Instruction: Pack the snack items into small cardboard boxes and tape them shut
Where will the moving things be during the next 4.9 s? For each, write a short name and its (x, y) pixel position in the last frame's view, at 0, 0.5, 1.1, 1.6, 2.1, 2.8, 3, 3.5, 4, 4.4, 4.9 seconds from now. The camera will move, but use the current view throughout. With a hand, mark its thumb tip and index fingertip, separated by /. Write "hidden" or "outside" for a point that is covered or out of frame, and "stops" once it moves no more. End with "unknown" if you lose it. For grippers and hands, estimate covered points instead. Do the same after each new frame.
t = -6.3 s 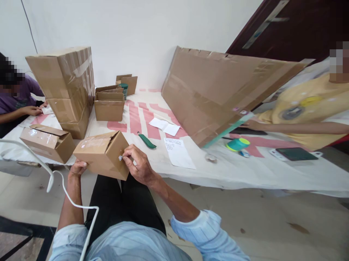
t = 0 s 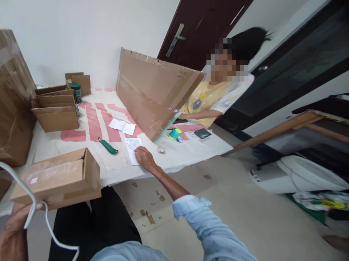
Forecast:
small cardboard box: hidden (69, 172) (78, 180) (77, 183) (73, 186) (65, 190) (66, 189) (67, 191) (67, 195) (67, 196) (61, 192)
green utility knife: (109, 146) (109, 146) (109, 146) (109, 146) (109, 146) (108, 147) (107, 147) (93, 156) (73, 173) (67, 173) (94, 155)
right hand: (136, 153)/(133, 154) (118, 161)/(115, 159) (105, 169)/(101, 161) (105, 175)/(101, 165) (104, 176)/(99, 165) (107, 154)/(108, 152) (109, 154)/(109, 153) (88, 165)/(89, 164) (59, 187)/(67, 185) (59, 183)/(66, 180) (90, 160)/(97, 159)

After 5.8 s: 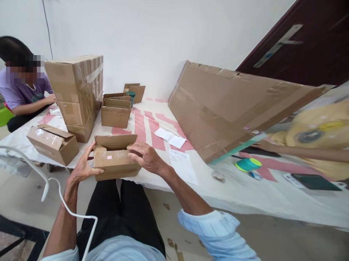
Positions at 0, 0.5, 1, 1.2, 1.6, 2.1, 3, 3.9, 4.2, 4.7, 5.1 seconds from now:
small cardboard box: (116, 157) (108, 161) (112, 162) (113, 161) (115, 160) (116, 159) (117, 157) (111, 134) (129, 136) stops
yellow snack box: hidden (117, 160) (117, 160) (117, 160) (117, 160) (118, 157) (120, 154) (140, 138) (130, 145) (130, 161) (129, 162)
left hand: (104, 170)/(96, 142) (105, 168)/(97, 142) (99, 169)/(97, 144) (104, 171)/(98, 144) (104, 170)/(99, 143) (105, 167)/(99, 143) (100, 174)/(99, 143) (99, 144)/(89, 130) (113, 159)/(108, 143) (125, 166)/(121, 151) (124, 166)/(121, 152)
right hand: (130, 152)/(127, 152) (135, 172)/(131, 175) (132, 174)/(129, 175) (134, 162)/(132, 157) (148, 151)/(140, 144) (130, 162)/(128, 155) (126, 158)/(121, 150) (159, 134)/(153, 128) (150, 147)/(145, 141) (137, 168)/(134, 161) (136, 169)/(133, 160)

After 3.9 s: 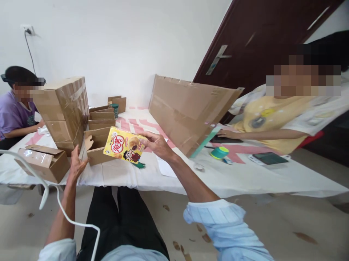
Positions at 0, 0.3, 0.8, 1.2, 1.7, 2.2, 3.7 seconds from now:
small cardboard box: (98, 146) (107, 145) (107, 145) (107, 145) (107, 145) (107, 145) (106, 142)
yellow snack box: (125, 146) (118, 153) (120, 169) (120, 169) (119, 169) (126, 156) (108, 128)
left hand: (90, 157)/(80, 145) (104, 169)/(98, 155) (116, 174)/(111, 161) (115, 174)/(112, 162) (115, 173)/(112, 167) (118, 169)/(111, 146) (96, 154)/(88, 138)
right hand: (138, 140)/(135, 136) (134, 153)/(131, 148) (127, 174)/(125, 168) (126, 175)/(124, 168) (127, 174)/(124, 167) (132, 170)/(131, 159) (117, 133)/(117, 134)

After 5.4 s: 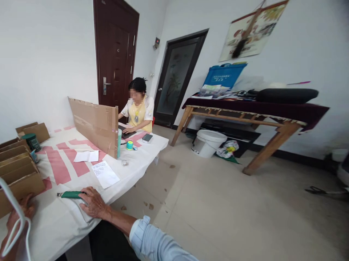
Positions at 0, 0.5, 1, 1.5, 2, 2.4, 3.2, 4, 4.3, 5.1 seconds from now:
small cardboard box: outside outside outside outside outside outside outside (41, 249) (41, 249) (52, 244)
green utility knife: (71, 195) (71, 195) (71, 195) (71, 195) (71, 195) (71, 195) (71, 195) (76, 198) (78, 199) hidden
right hand: (79, 207)/(77, 197) (78, 208)/(77, 199) (80, 208)/(76, 199) (82, 206)/(81, 201) (84, 197)/(83, 195) (85, 203)/(84, 199) (82, 200)/(81, 194) (65, 205)/(62, 203) (78, 205)/(78, 203) (46, 234)/(42, 238)

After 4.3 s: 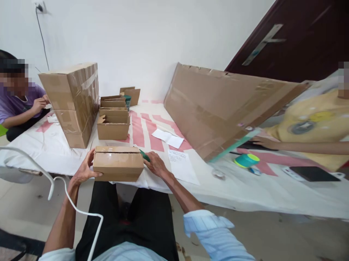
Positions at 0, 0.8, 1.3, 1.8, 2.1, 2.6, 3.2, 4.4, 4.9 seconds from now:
small cardboard box: (118, 163) (123, 167) (126, 168) (126, 168) (125, 165) (131, 168) (134, 163) (120, 160) (119, 160)
left hand: (103, 174)/(98, 146) (113, 178)/(104, 151) (114, 184)/(106, 155) (116, 184)/(109, 155) (121, 181)/(113, 152) (128, 178)/(120, 151) (125, 178)/(118, 151) (106, 166)/(96, 151) (105, 167)/(98, 151)
right hand: (143, 159)/(143, 158) (125, 158)/(122, 158) (125, 161)/(120, 160) (131, 157)/(129, 160) (124, 153)/(121, 154) (119, 158)/(119, 163) (117, 143)/(119, 148) (188, 153)/(186, 156) (185, 155)/(182, 158)

